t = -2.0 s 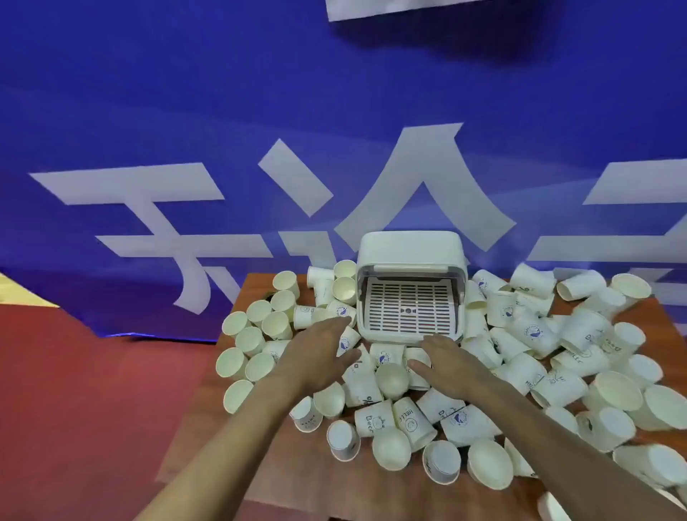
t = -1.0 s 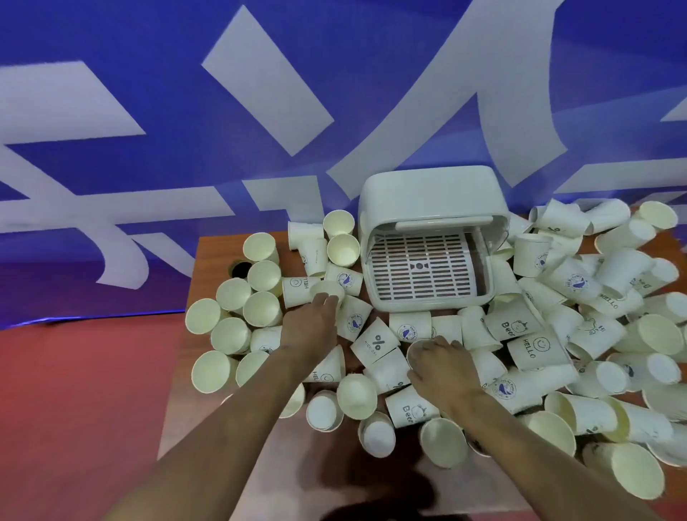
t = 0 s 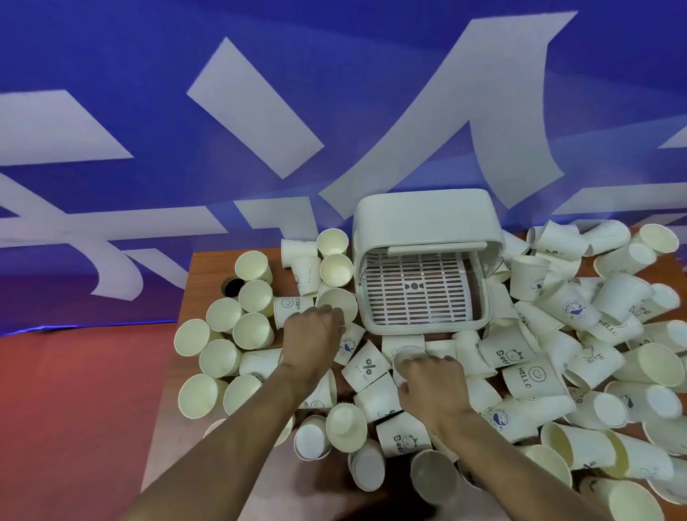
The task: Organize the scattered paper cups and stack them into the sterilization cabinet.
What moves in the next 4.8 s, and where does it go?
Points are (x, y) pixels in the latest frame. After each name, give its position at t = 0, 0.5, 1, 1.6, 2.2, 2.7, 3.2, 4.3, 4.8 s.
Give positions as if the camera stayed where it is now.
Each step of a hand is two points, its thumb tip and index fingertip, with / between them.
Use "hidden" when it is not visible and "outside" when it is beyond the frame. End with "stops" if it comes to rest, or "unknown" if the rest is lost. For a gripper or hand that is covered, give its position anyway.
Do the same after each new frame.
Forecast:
white paper cup: (337, 306) (380, 296) (386, 300) (384, 305) (385, 304) (385, 304) (385, 304) (385, 304) hidden
white paper cup: (409, 361) (433, 333) (454, 311) (431, 299) (421, 304) stops
white paper cup: (508, 347) (508, 347) (508, 347) (508, 347) (508, 347) (508, 347) (508, 347) (460, 309) (383, 297)
white paper cup: hidden hidden hidden hidden hidden hidden hidden (512, 311) (449, 287)
left hand: (340, 327)/(334, 329) (384, 320)/(377, 319) (392, 316)/(388, 315) (393, 328)/(387, 319) (385, 332)/(383, 325) (390, 339)/(388, 327) (515, 351)/(524, 326) (449, 335)/(449, 342) (384, 316)/(379, 326)
right hand: (414, 385)/(413, 386) (432, 352)/(433, 354) (455, 335)/(449, 328) (430, 315)/(424, 311) (423, 322)/(415, 317) (437, 325)/(423, 313) (561, 362)/(572, 348) (510, 335)/(511, 332) (454, 310)/(448, 307)

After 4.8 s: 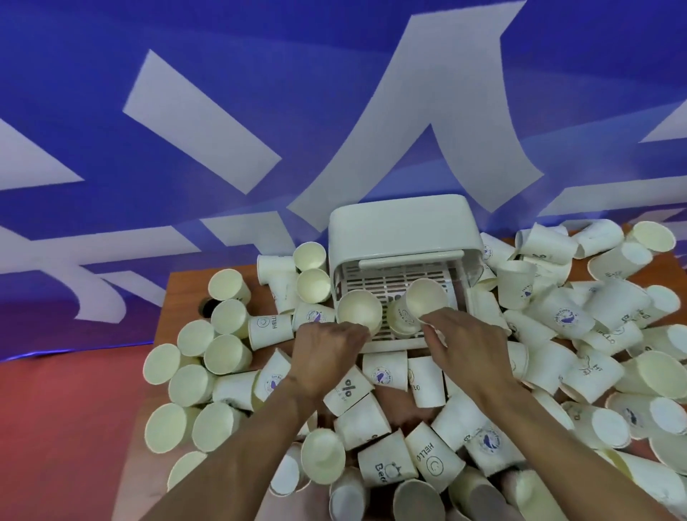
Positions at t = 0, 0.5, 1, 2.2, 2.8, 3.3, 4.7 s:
white paper cup: (426, 300) (414, 304) (403, 316) stops
white paper cup: (549, 244) (549, 244) (549, 244) (549, 244) (549, 244) (551, 243) (371, 306)
white paper cup: (616, 304) (616, 304) (616, 304) (616, 304) (616, 304) (631, 292) (424, 298)
left hand: (358, 334)/(352, 346) (373, 338)/(362, 346) (372, 341)/(364, 348) (575, 268)/(574, 257) (564, 240)/(533, 220) (543, 237)/(528, 239) (374, 331)/(363, 338)
right hand: (431, 325)/(425, 322) (422, 323)/(416, 322) (404, 334)/(403, 341) (637, 302)/(621, 288) (627, 290)/(631, 280) (648, 274)/(636, 265) (433, 328)/(434, 324)

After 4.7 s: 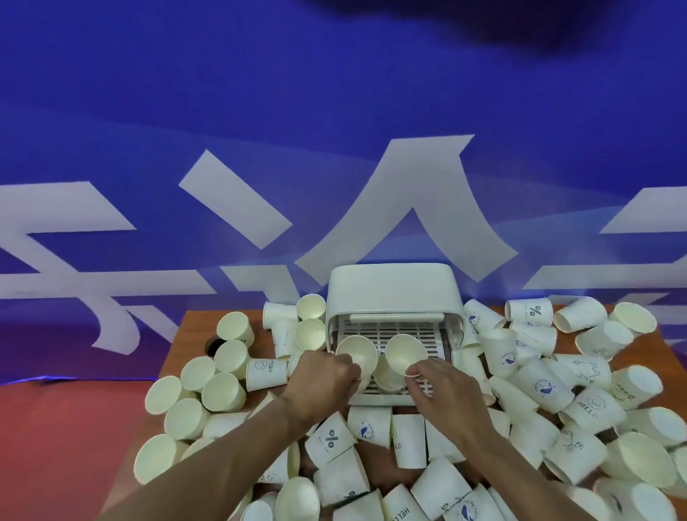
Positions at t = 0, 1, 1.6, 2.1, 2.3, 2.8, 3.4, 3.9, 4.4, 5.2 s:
white paper cup: (356, 357) (352, 370) (352, 371) (352, 371) (352, 371) (352, 371) (352, 371) hidden hidden hidden
white paper cup: (406, 354) (389, 370) (390, 371) (390, 371) (390, 371) (390, 371) (390, 371) hidden hidden hidden
white paper cup: (310, 335) (310, 335) (310, 335) (310, 335) (310, 335) (310, 333) (302, 359) (350, 359) (351, 363) (353, 367)
white paper cup: (409, 440) (409, 440) (409, 440) (409, 440) (409, 440) (409, 440) (402, 420) (393, 365) stops
left hand: (356, 380)/(346, 386) (352, 384)/(345, 388) (333, 379)/(327, 382) (317, 355)/(313, 348) (313, 350)/(315, 344) (310, 348)/(304, 354) (288, 386)/(280, 394) (330, 389)/(331, 397) (334, 390)/(338, 395) (336, 382)/(345, 386)
right hand: (412, 383)/(412, 379) (385, 389)/(386, 392) (403, 404)/(402, 396) (405, 425)/(406, 410) (403, 423)/(403, 408) (396, 429)/(395, 411) (403, 425)/(400, 415) (402, 391)/(399, 388) (396, 394)/(395, 389) (384, 385)/(385, 387)

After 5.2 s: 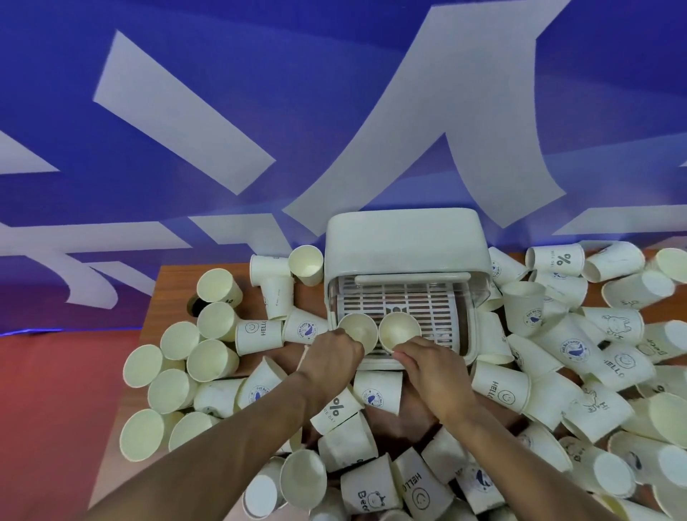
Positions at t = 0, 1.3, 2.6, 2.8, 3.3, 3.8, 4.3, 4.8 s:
white paper cup: (145, 365) (145, 365) (106, 365) (128, 356) (323, 320) (355, 328) stops
white paper cup: (211, 361) (211, 361) (203, 355) (221, 358) (374, 341) (415, 323) (403, 331) (398, 329)
left hand: (339, 349)/(349, 351) (192, 421)/(201, 421) (108, 401)/(90, 408) (127, 388)/(115, 399) (319, 358)/(311, 361) (338, 360)/(334, 367) (345, 354)/(350, 352) (342, 354)/(348, 359)
right hand: (395, 352)/(394, 352) (281, 373)/(274, 375) (222, 380)/(217, 382) (245, 390)/(241, 391) (387, 378)/(389, 380) (430, 357)/(429, 355) (408, 348)/(407, 348) (407, 371)/(404, 363)

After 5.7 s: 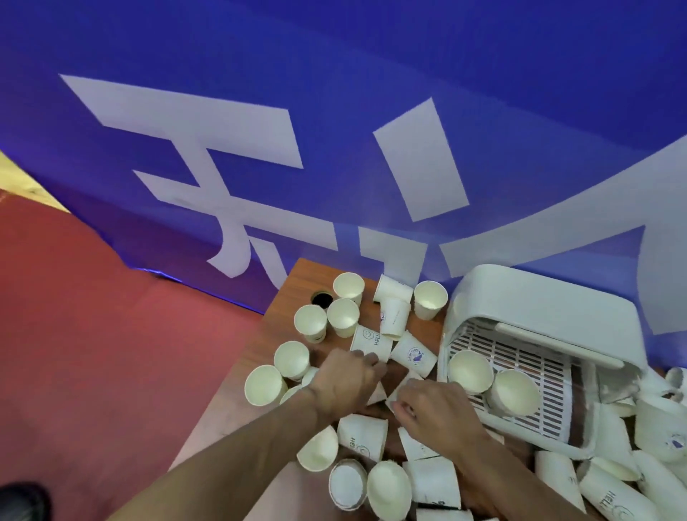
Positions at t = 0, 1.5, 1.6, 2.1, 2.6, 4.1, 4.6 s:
white paper cup: (264, 386) (260, 365) (265, 355) (405, 354) (483, 371) (469, 370) (474, 372)
white paper cup: (292, 359) (293, 346) (302, 341) (450, 360) (546, 389) (515, 390) (511, 389)
left hand: (365, 382)/(370, 378) (253, 392)/(239, 395) (258, 382)/(243, 384) (396, 386)/(381, 387) (464, 399)/(460, 409) (471, 389)/(465, 384) (320, 360)/(322, 356)
right hand: (398, 405)/(413, 415) (304, 372)/(299, 370) (308, 366)/(305, 364) (452, 390)/(452, 390) (549, 418)/(544, 419) (516, 423)/(508, 410) (401, 383)/(388, 374)

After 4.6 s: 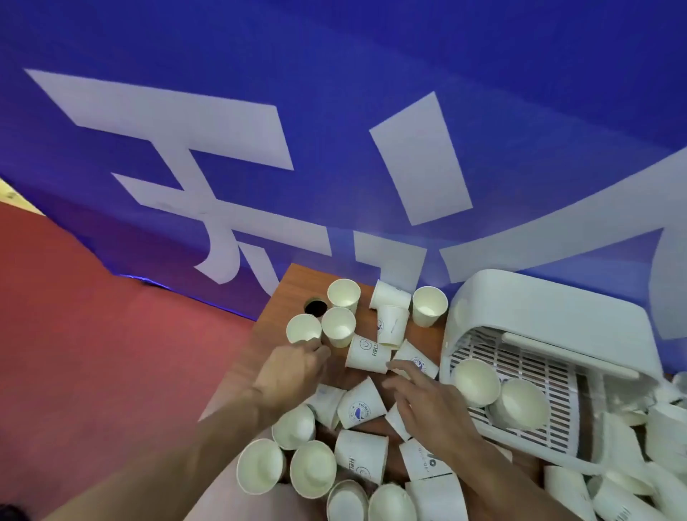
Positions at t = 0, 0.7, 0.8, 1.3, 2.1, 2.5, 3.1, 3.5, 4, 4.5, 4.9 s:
white paper cup: (304, 330) (304, 330) (305, 331) (307, 336) (472, 370) (483, 379) (476, 379) stops
white paper cup: (338, 324) (337, 323) (338, 323) (346, 332) (566, 407) (544, 402) (524, 402) (530, 406) (525, 409) stops
white paper cup: (313, 468) (313, 468) (313, 468) (313, 468) (313, 468) (313, 468) (313, 468) (313, 468) (313, 468) (309, 466) (308, 455)
left hand: (315, 375)/(317, 371) (304, 344)/(301, 345) (304, 344)/(298, 349) (309, 352)/(301, 359) (481, 401)/(474, 400) (490, 404)/(477, 406) (482, 395)/(470, 399) (470, 400)/(470, 396) (322, 392)/(325, 393) (266, 511)/(246, 485) (246, 511)/(228, 504)
right hand: (402, 399)/(388, 389) (344, 343)/(337, 329) (342, 340)/(337, 332) (348, 353)/(346, 352) (568, 442)/(565, 437) (546, 432)/(544, 427) (526, 416)/(522, 422) (521, 430)/(528, 428) (398, 434)/(397, 436) (288, 501)/(305, 477) outside/(307, 508)

